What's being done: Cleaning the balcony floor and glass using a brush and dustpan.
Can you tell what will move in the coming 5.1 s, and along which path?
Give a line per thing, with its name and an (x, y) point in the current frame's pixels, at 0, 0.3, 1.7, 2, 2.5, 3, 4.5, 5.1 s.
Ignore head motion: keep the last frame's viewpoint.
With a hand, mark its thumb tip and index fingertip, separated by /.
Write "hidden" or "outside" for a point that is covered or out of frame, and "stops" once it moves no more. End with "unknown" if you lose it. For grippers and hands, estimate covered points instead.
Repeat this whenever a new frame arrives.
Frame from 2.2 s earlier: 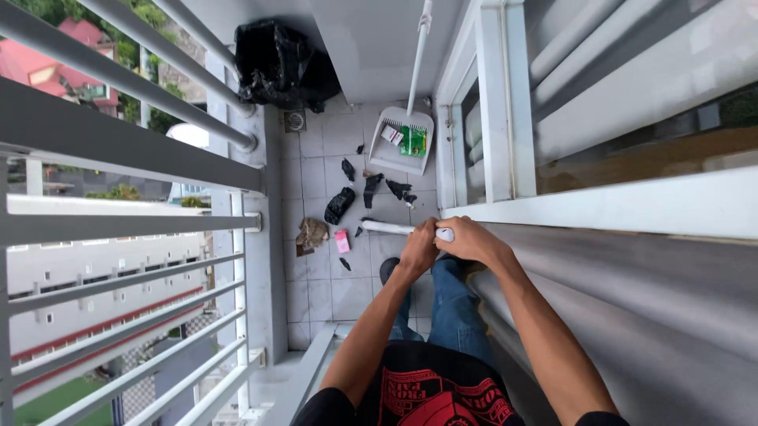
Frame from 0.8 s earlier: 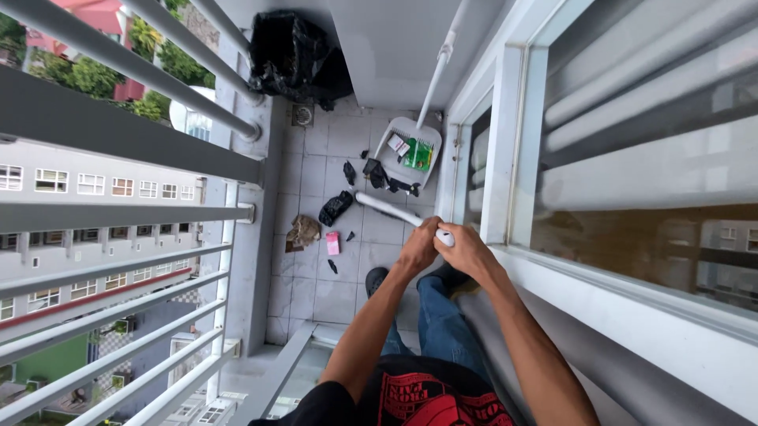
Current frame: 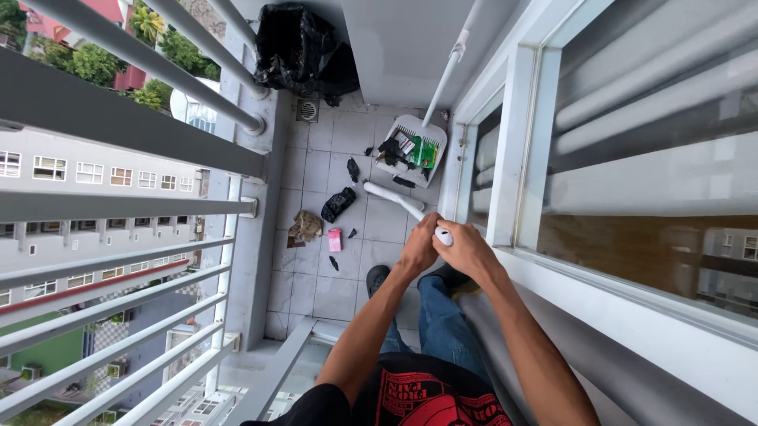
white broom: (405, 204) (410, 187) (428, 159) (429, 154) (421, 168) (409, 183) (402, 218) (409, 201)
left hand: (442, 236)/(440, 223) (445, 235)/(445, 222) (451, 208)/(451, 192) (450, 204)/(443, 180) (447, 216)/(444, 198) (437, 236)/(430, 215) (442, 255)/(433, 242) (449, 245)/(444, 229)
right hand: (433, 237)/(436, 231) (435, 239)/(438, 227) (437, 208)/(442, 194) (436, 205)/(439, 192) (433, 218)/(437, 207) (419, 238)/(422, 224) (425, 261)/(427, 253) (433, 248)/(435, 232)

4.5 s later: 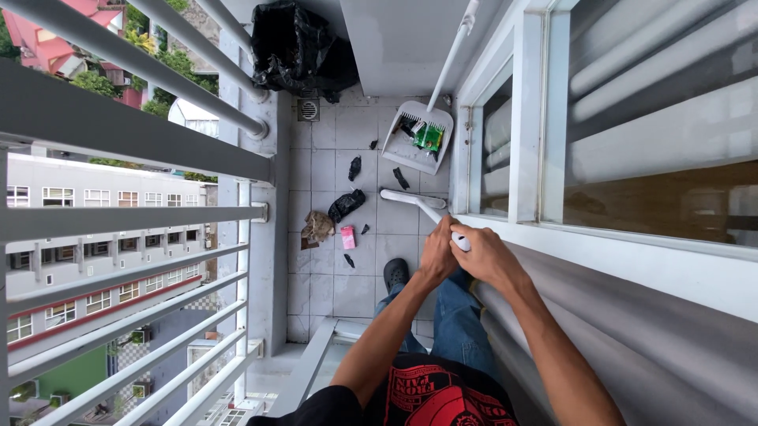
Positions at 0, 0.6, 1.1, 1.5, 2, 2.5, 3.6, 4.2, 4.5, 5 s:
white broom: (420, 204) (428, 185) (417, 195) (414, 189) (421, 200) (427, 156) (420, 159) (426, 166) (428, 156) (418, 176)
left hand: (465, 239)/(454, 226) (473, 226)/(465, 211) (455, 240)/(447, 224) (457, 233)/(448, 217) (463, 223)/(448, 208) (467, 209)/(457, 187) (457, 212)/(446, 187) (463, 212)/(454, 193) (463, 209)/(457, 191) (457, 215)/(449, 202)
right hand: (451, 244)/(451, 237) (458, 229)/(458, 214) (437, 238)/(441, 228) (440, 237)/(442, 225) (441, 226)/(441, 215) (450, 213)/(453, 199) (437, 216)/(441, 201) (442, 212)/(447, 200) (444, 208)/(449, 195) (437, 212)/(442, 203)

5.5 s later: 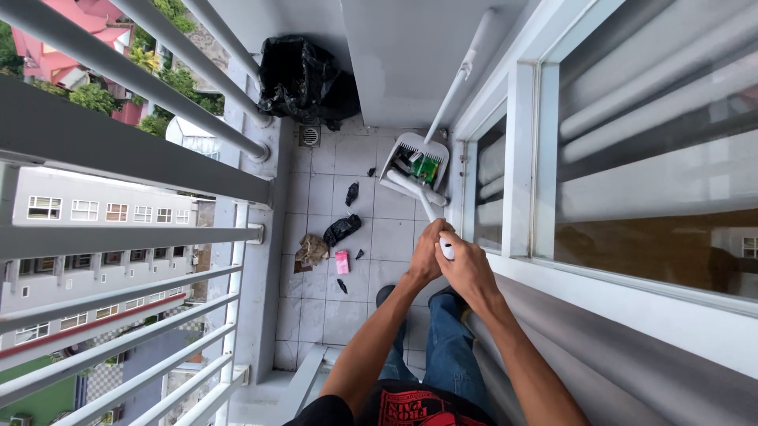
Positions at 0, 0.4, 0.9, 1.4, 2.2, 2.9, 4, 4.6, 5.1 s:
white broom: (422, 195) (414, 212) (421, 208) (392, 252) (346, 386) (340, 331) (364, 251) (350, 222) (373, 258)
left hand: (454, 245)/(448, 231) (447, 248)/(438, 236) (452, 245)/(446, 228) (432, 262)/(421, 261) (392, 349)/(386, 348) (398, 320)/(392, 307) (431, 250)/(427, 244) (414, 247)/(413, 242) (427, 268)/(422, 261)
right hand: (436, 246)/(442, 235) (428, 250)/(433, 241) (433, 247)/(438, 231) (408, 291)/(407, 266) (375, 377)/(382, 359) (387, 333)/(391, 318) (416, 257)/(427, 249) (402, 247)/(410, 243) (409, 267)/(419, 262)

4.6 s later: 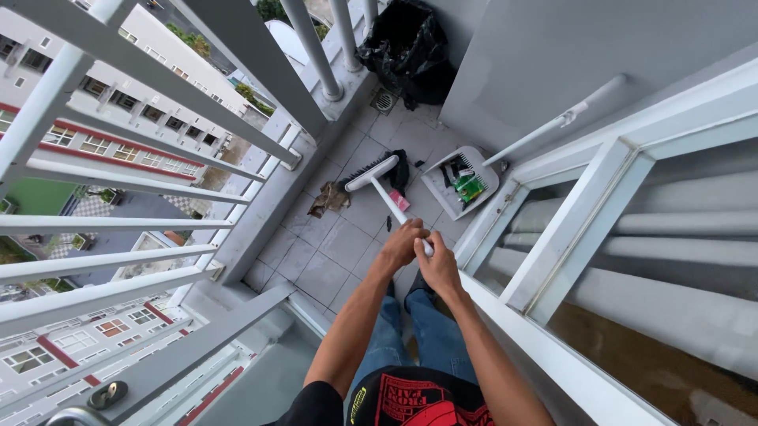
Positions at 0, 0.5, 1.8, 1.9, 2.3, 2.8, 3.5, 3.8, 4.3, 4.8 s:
white broom: (384, 193) (387, 235) (399, 229) (416, 222) (439, 207) (397, 239) (428, 199) (404, 188) (426, 152) (433, 114)
left hand: (424, 246)/(426, 242) (427, 270)/(426, 262) (435, 264)/(439, 249) (441, 258)/(448, 246) (462, 262)/(471, 247) (440, 268)/(445, 256) (444, 238)/(451, 227) (429, 214)/(433, 205) (436, 159)/(438, 151) (441, 116)/(441, 108)
right hand: (417, 240)/(425, 241) (415, 260)/(425, 261) (427, 262)/(438, 259) (434, 262)/(446, 256) (450, 263)/(463, 253) (430, 268)/(441, 261) (447, 259)/(460, 230) (469, 222)/(479, 204) (546, 155)/(545, 157) (566, 109)/(554, 121)

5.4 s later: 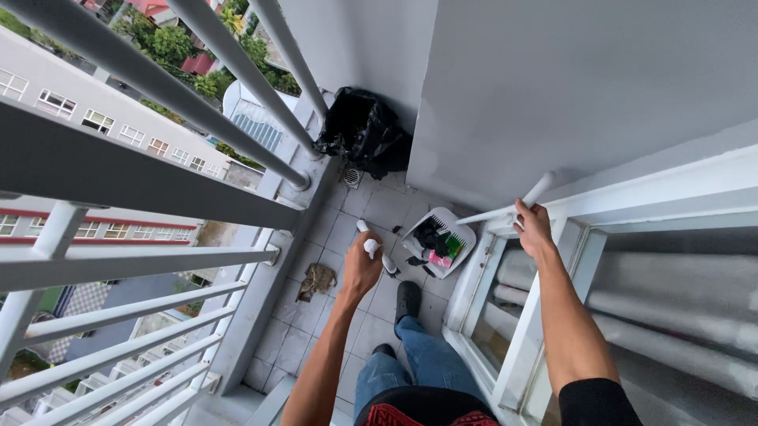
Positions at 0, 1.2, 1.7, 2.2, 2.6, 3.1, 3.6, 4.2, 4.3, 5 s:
white broom: (374, 247) (316, 343) outside outside outside outside outside (308, 409) (313, 400) (341, 343)
white long-handled dustpan: (439, 241) (382, 252) (356, 300) (348, 377) (327, 406) outside outside outside outside outside
left hand: (381, 249)/(378, 241) (320, 342)/(312, 337) (297, 421)/(291, 419) outside outside outside outside outside outside outside
right hand: (519, 201)/(523, 208) (477, 240)/(467, 243) (428, 296)/(418, 292) (389, 360)/(381, 357) (379, 394)/(368, 391) outside outside (332, 409)/(337, 420) (336, 398)/(340, 411) (365, 348)/(370, 347)

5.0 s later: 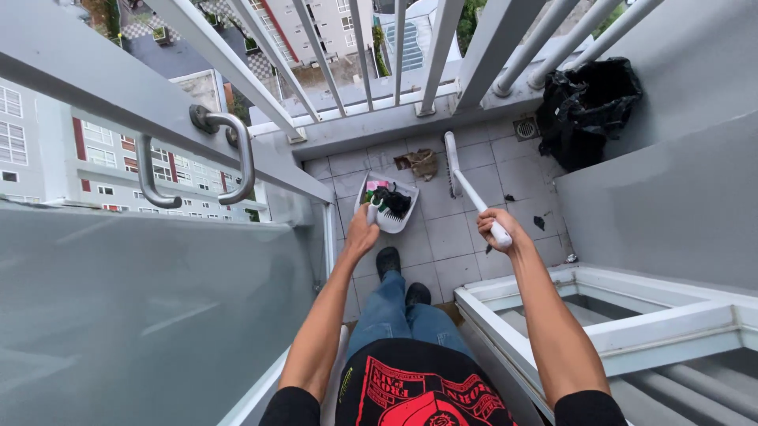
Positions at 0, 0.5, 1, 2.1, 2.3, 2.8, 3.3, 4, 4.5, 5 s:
white broom: (469, 191) (456, 160) (445, 169) (430, 170) (418, 177) (430, 177) (433, 177) (414, 198) (424, 192) (415, 196)
white long-handled dustpan: (386, 202) (370, 172) (367, 173) (364, 176) (363, 177) (360, 177) (358, 179) (348, 187) (356, 178) (348, 189)
left hand: (371, 223)/(368, 201) (348, 187)/(339, 183) (345, 189)/(337, 185) (349, 193)/(341, 190) (350, 194)/(342, 192) (344, 184)/(337, 181) (337, 193)/(332, 184) (330, 191)/(324, 184) (338, 192)/(334, 183) (325, 204)/(320, 198)
right hand: (480, 212)/(484, 215) (472, 178)/(470, 184) (462, 199)/(458, 200) (452, 208)/(452, 205) (448, 204)/(448, 199) (474, 187)/(468, 185) (456, 208)/(453, 202) (456, 212)/(450, 204) (463, 206)/(457, 199) (455, 206)/(453, 200)

